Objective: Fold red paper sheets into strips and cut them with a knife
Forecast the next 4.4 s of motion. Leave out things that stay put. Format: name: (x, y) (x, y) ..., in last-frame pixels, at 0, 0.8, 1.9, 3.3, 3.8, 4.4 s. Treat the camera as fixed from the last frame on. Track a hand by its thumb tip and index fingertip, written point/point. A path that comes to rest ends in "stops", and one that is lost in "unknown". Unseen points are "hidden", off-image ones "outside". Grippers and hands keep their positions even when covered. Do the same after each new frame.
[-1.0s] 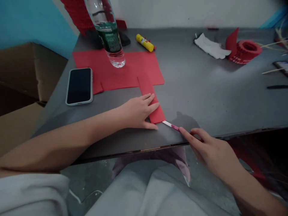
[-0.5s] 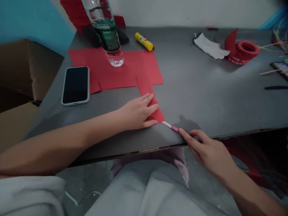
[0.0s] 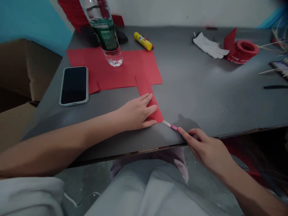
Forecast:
folded red paper strip: (149, 100) (150, 100) (149, 99) (149, 99) (150, 102) (152, 110)
pink utility knife: (176, 128) (173, 121) (172, 120) (166, 106) (167, 108) (168, 113)
left hand: (156, 122)/(153, 108) (156, 122)/(155, 109) (152, 125)/(157, 115) (150, 127)/(157, 110) (150, 132)/(158, 112) (149, 137)/(159, 117)
right hand: (193, 140)/(180, 129) (189, 129)/(175, 120) (193, 130)/(176, 119) (179, 112)/(169, 106) (180, 114)/(169, 108) (184, 121)/(171, 113)

